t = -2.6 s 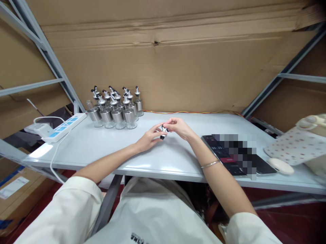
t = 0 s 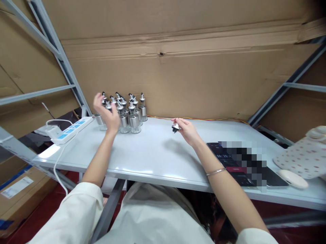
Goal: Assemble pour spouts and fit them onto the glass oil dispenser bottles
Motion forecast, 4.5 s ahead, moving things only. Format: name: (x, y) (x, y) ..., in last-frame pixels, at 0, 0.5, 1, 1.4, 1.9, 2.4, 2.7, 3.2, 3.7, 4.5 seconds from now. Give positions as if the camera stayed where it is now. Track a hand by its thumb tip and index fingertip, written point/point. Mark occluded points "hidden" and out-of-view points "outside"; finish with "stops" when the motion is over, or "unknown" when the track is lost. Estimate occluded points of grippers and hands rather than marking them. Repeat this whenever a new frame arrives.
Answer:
silver pour spout with black cap: (176, 127) (180, 126) (179, 127) (181, 129) (183, 125) (180, 126) (176, 129) (177, 129) (174, 130) (162, 129)
steel-sleeved glass oil bottle: (100, 122) (104, 121) (105, 132) (151, 146) (174, 151) (174, 153) (173, 153) (173, 154) (172, 156) (161, 154)
left hand: (112, 105)/(103, 96) (99, 109)/(100, 105) (102, 118)/(103, 114) (157, 130)/(155, 124) (182, 130)/(184, 127) (175, 131)/(182, 127) (169, 131)/(177, 125) (170, 124)/(179, 127) (170, 125)/(175, 130) (158, 124)/(161, 134)
right hand: (175, 118)/(172, 121) (179, 115)/(176, 120) (177, 116)/(175, 122) (183, 114)/(177, 120) (192, 113)/(184, 117) (188, 114)/(178, 119) (181, 122)/(173, 123) (179, 129)/(171, 127) (175, 131)/(170, 132) (160, 134)/(157, 128)

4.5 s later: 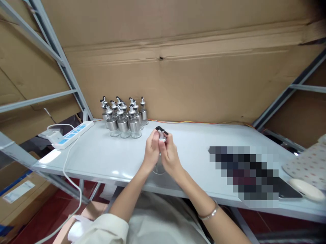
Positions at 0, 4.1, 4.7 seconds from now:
silver pour spout with black cap: (162, 135) (96, 111) (98, 111)
steel-sleeved glass oil bottle: (159, 163) (103, 127) (104, 126)
left hand: (157, 130)/(161, 140) (93, 115)/(101, 119) (91, 124)/(89, 121)
right hand: (160, 140)/(157, 134) (144, 116)/(149, 116) (144, 119)/(148, 119)

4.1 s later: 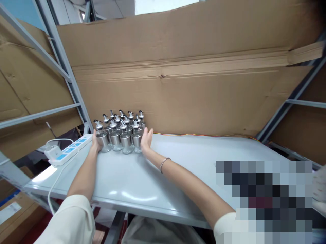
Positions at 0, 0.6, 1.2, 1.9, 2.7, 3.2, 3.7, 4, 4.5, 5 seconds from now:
steel-sleeved glass oil bottle: (137, 140) (137, 139) (133, 136) (135, 137) (159, 160) (184, 173) (186, 185) (186, 188) (183, 187) (181, 184)
silver pour spout body: (135, 125) (136, 125) (133, 125) (134, 126) (158, 135) (184, 150) (186, 159) stops
black spout flip lever: hidden hidden hidden hidden (159, 128) (184, 141) (187, 150) (186, 152) (189, 153) (193, 157)
left hand: (95, 129)/(103, 133) (92, 139)/(90, 135) (105, 135)/(97, 132) (108, 132)/(101, 126) (167, 138)/(163, 132) (194, 185)/(190, 164) unknown
right hand: (147, 130)/(152, 130) (146, 133)/(151, 133) (121, 142)/(138, 126) (127, 137)/(142, 125) (153, 141)/(152, 137) (172, 156)/(179, 158) (188, 181)/(183, 170) (183, 182)/(183, 172) (172, 165)/(177, 163) (174, 158)/(180, 158)

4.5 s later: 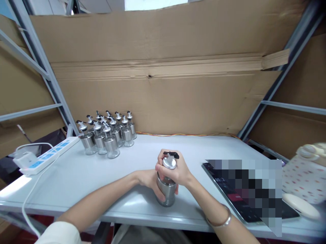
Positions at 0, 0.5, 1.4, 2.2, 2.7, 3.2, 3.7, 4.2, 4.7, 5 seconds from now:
steel-sleeved glass oil bottle: (167, 190) (165, 187) (164, 182) (149, 155) (130, 144) (125, 141) (124, 144) stops
silver pour spout body: (170, 162) (171, 162) (182, 151) (181, 144) (178, 144) (175, 145) (168, 156) (160, 162) (162, 158) (162, 163)
black spout flip lever: (172, 155) (176, 159) (186, 147) (184, 139) (180, 140) (178, 140) (172, 145) (166, 150) (161, 154) (163, 159)
black rubber spout stopper: hidden hidden (178, 155) (178, 148) (175, 149) (172, 151) (167, 162) hidden hidden hidden
left hand: (164, 213)/(175, 194) (165, 207)/(175, 191) (159, 205)/(172, 189) (155, 159)/(150, 141) (134, 141)/(126, 131) (130, 140)/(119, 128) (156, 154)/(152, 148) (170, 176)/(165, 174) (167, 167)/(164, 166) (172, 176)/(165, 170)
right hand: (156, 168)/(161, 165) (158, 161)/(163, 160) (180, 148)/(173, 158) (176, 139)/(179, 140) (173, 140)/(176, 140) (171, 140)/(172, 142) (167, 140)/(167, 147) (152, 159)/(154, 156) (154, 159)/(160, 159) (154, 166)/(162, 164)

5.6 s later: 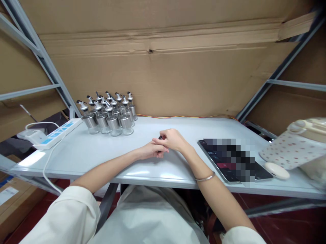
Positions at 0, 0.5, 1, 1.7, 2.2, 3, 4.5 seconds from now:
silver pour spout body: (162, 143) (162, 146) (162, 146) (161, 143) (159, 140) (160, 134) (159, 135)
black spout flip lever: (161, 138) (162, 135) (162, 133) (171, 129) (170, 128) hidden (172, 127)
black rubber spout stopper: hidden hidden (161, 156) (161, 154) (160, 149) (159, 141) hidden
small black spout tip: hidden hidden hidden hidden hidden (162, 130) (174, 134)
left hand: (168, 151)/(168, 153) (172, 155)/(167, 156) (173, 156)/(168, 155) (172, 151)/(166, 149) (169, 141)/(163, 142) (163, 134)/(164, 137) (165, 135)/(161, 138)
right hand: (153, 139)/(163, 143) (156, 131)/(166, 139) (163, 131)/(164, 135) (177, 131)/(170, 129) (173, 131)/(168, 125) (162, 132)/(161, 132) (176, 134)/(174, 135)

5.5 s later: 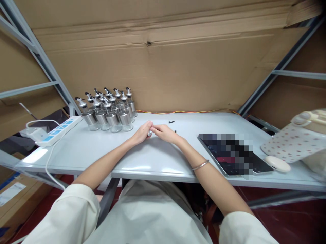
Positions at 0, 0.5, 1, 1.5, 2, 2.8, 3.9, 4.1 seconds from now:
silver pour spout body: (151, 129) (155, 127) (151, 125) (152, 124) (153, 125) (153, 127) (170, 110) (163, 117)
black rubber spout stopper: hidden (152, 125) (150, 123) (149, 124) (150, 125) (151, 127) (147, 119) (148, 122)
left hand: (153, 121)/(153, 129) (150, 123)/(152, 123) (150, 120)/(147, 126) (150, 117)/(146, 128) (150, 118)/(148, 130) (150, 125)/(151, 128) (146, 121)/(148, 119) (146, 123)/(149, 120)
right hand: (149, 128)/(154, 135) (154, 123)/(154, 130) (150, 127)/(152, 130) (153, 126)/(154, 128) (153, 125)/(155, 130) (153, 127)/(160, 133) (170, 114)/(168, 110) (165, 120)/(164, 117)

